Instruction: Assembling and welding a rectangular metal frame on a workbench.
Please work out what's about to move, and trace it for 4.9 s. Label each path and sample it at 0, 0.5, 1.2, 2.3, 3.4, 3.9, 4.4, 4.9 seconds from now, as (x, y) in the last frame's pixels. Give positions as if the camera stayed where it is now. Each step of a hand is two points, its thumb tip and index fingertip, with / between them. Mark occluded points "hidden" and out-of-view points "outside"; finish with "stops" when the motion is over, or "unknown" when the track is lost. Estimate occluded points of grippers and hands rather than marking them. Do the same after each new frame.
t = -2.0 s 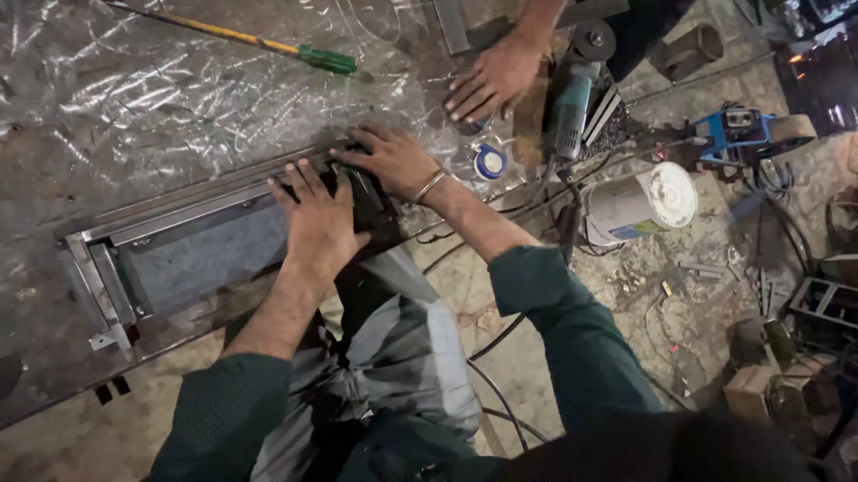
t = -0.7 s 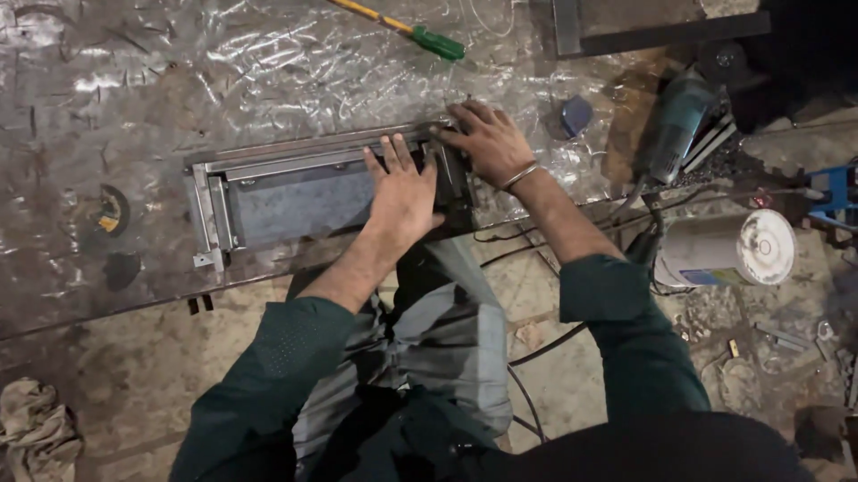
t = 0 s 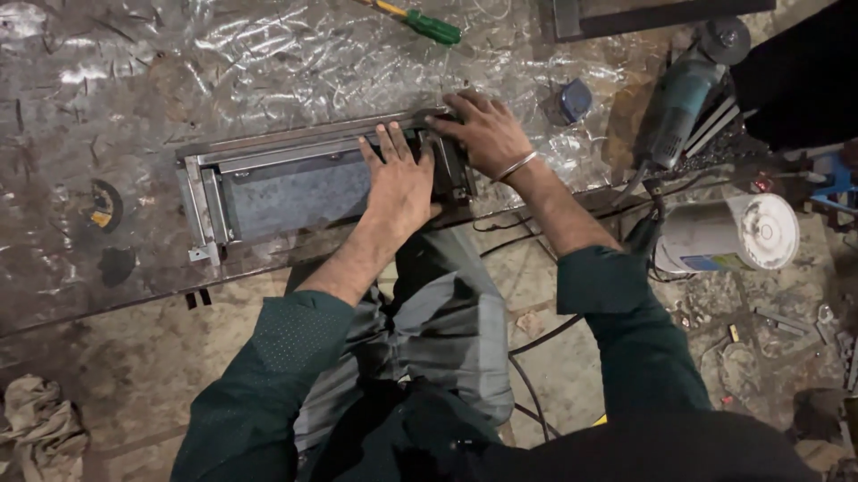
black MIG welding torch: (643, 234) (643, 234) (643, 234) (592, 231) (487, 179) (498, 178) (500, 176) (509, 177)
left hand: (437, 209)/(423, 140) (437, 212)/(421, 137) (455, 217)/(424, 138) (424, 186)/(424, 143) (433, 165)/(429, 130) (447, 173)/(431, 128) (431, 169)/(432, 143) (429, 165)/(420, 132)
right hand: (461, 145)/(428, 119) (458, 146)/(428, 125) (655, 258)/(681, 248) (596, 248)/(583, 255) (490, 188)/(507, 216) (500, 189)/(516, 212) (503, 187)/(516, 210) (514, 185)/(519, 207)

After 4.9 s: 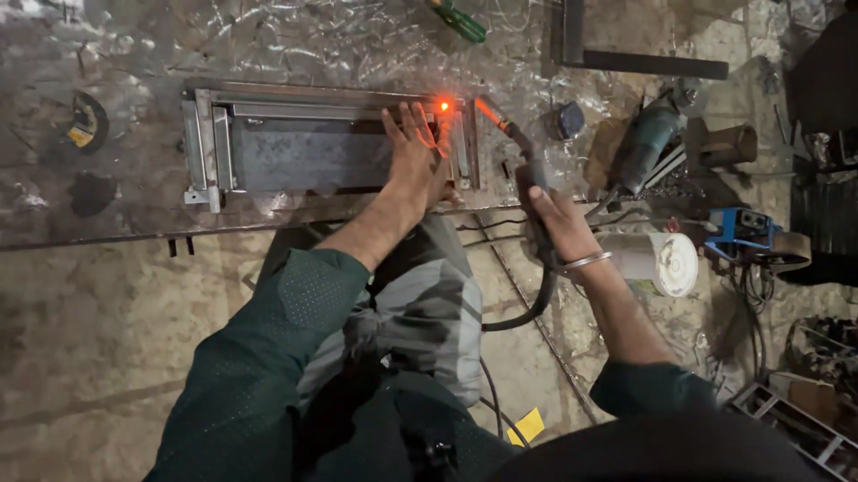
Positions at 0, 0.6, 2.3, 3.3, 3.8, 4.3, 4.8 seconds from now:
black MIG welding torch: (531, 181) (517, 169) (522, 178) (538, 187) (511, 178) (503, 177) (504, 175)
left hand: (441, 156)/(441, 122) (456, 176)/(443, 121) (452, 174)/(454, 134) (457, 208)/(459, 155) (490, 214)/(475, 179) (500, 219)/(485, 174) (500, 218)/(485, 172)
right hand: (535, 188)/(531, 210) (519, 179)/(526, 208) (525, 189)/(538, 203) (540, 198)/(539, 217) (517, 189)/(529, 217) (509, 187)/(521, 214) (509, 185)/(512, 214)

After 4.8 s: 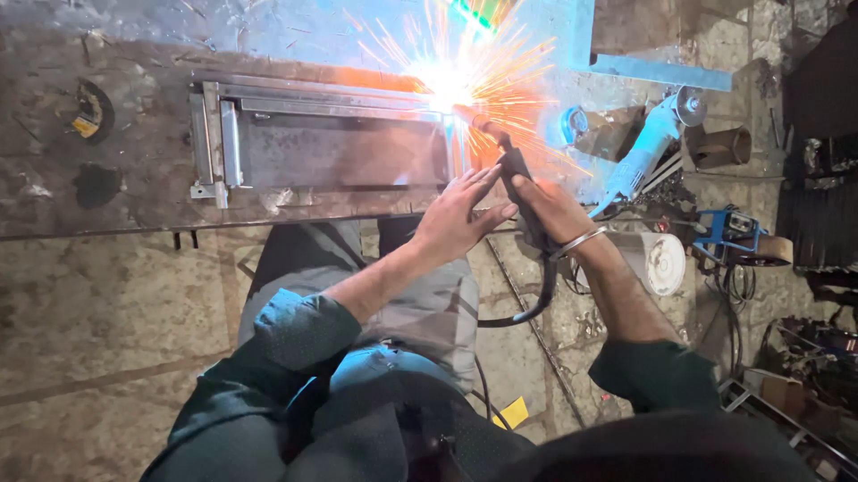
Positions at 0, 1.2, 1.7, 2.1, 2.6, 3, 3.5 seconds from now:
black MIG welding torch: (515, 169) (515, 168) (513, 170) (513, 170) (511, 170) (543, 169) (580, 77)
left hand: (512, 214)/(495, 166) (510, 215)/(496, 167) (512, 214)/(495, 163) (511, 215)/(495, 162) (508, 214)/(493, 165) (504, 219)/(489, 169) (469, 225)/(458, 179)
right hand: (519, 179)/(519, 208) (519, 178)/(521, 206) (517, 179)/(515, 213) (517, 182)/(522, 213) (515, 182)/(519, 213) (548, 178)/(537, 197) (573, 91)/(597, 86)

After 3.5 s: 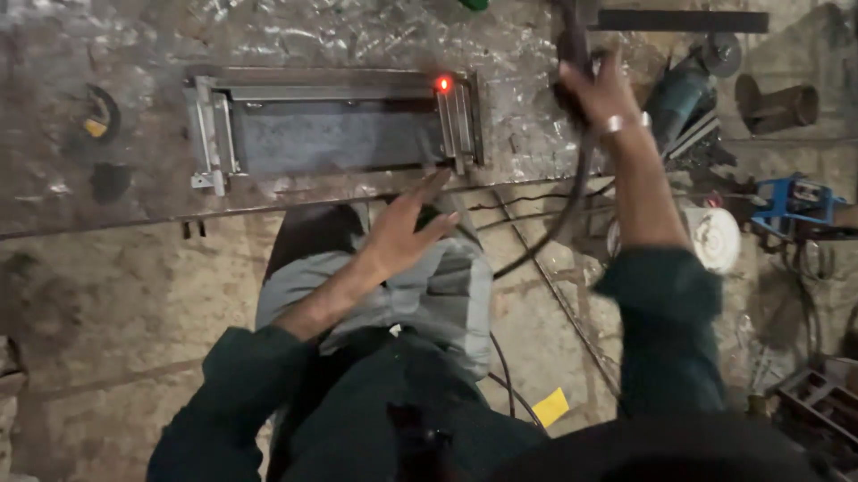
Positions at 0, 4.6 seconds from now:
black MIG welding torch: (574, 54) (524, 46)
right hand: (566, 70)/(593, 62) (316, 169)/(329, 143)

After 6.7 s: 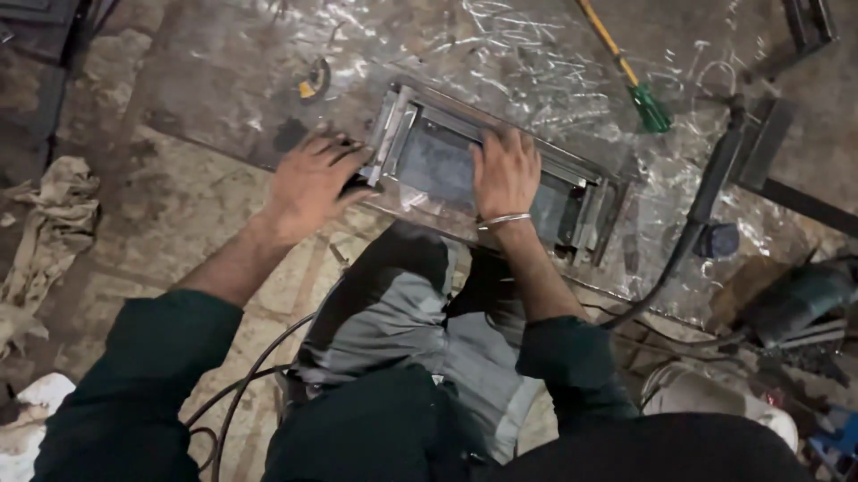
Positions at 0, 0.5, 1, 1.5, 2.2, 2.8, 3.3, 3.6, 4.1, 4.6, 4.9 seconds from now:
left hand: (372, 195)/(366, 149) (373, 194)/(368, 146) (373, 191)/(365, 143) (324, 167)/(298, 120) (350, 145)/(327, 142) (366, 227)/(355, 193) (361, 222)/(350, 189) (363, 222)/(349, 188) (362, 217)/(351, 183) (358, 215)/(343, 179) (405, 216)/(399, 186)
right hand: (471, 147)/(484, 130) (475, 146)/(484, 126) (474, 143)/(479, 116) (473, 140)/(487, 106) (419, 190)/(436, 165) (414, 187)/(419, 175) (383, 169)/(395, 155) (382, 164)/(394, 150) (377, 164)/(393, 139) (461, 167)/(474, 156) (474, 162)/(475, 148)

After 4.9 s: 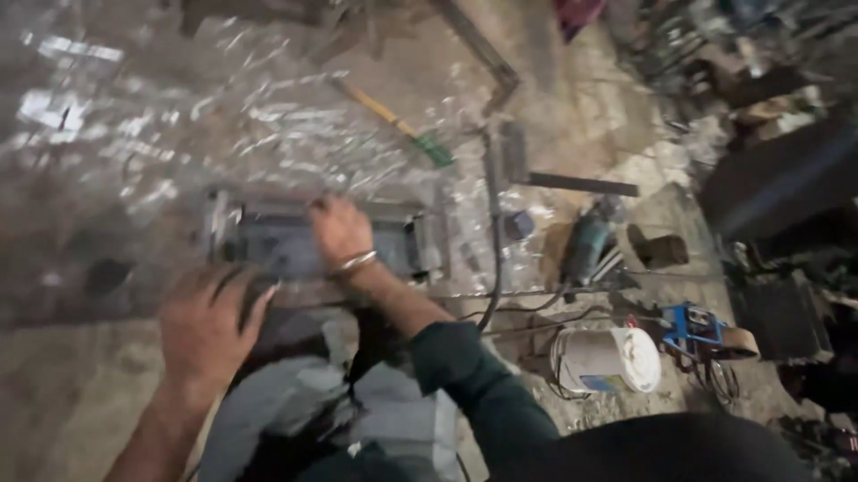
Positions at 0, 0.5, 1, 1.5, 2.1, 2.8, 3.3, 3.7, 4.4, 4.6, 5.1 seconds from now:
left hand: (268, 290)/(250, 265) (293, 241)/(281, 214) (304, 240)/(293, 205) (297, 237)/(283, 214) (295, 237)/(284, 225) (291, 233)/(282, 224) (290, 230)/(281, 225) (291, 230)/(283, 225) (316, 240)/(290, 230) (312, 237)/(290, 230) (307, 240)/(284, 229)
right hand: (318, 222)/(314, 210) (321, 230)/(315, 213) (320, 230)/(320, 219) (324, 227)/(322, 217) (327, 228)/(324, 215) (324, 226)/(322, 210) (328, 225)/(326, 209) (328, 227)/(324, 210) (526, 129)/(537, 130) (580, 127)/(596, 128) (607, 157)/(653, 129)

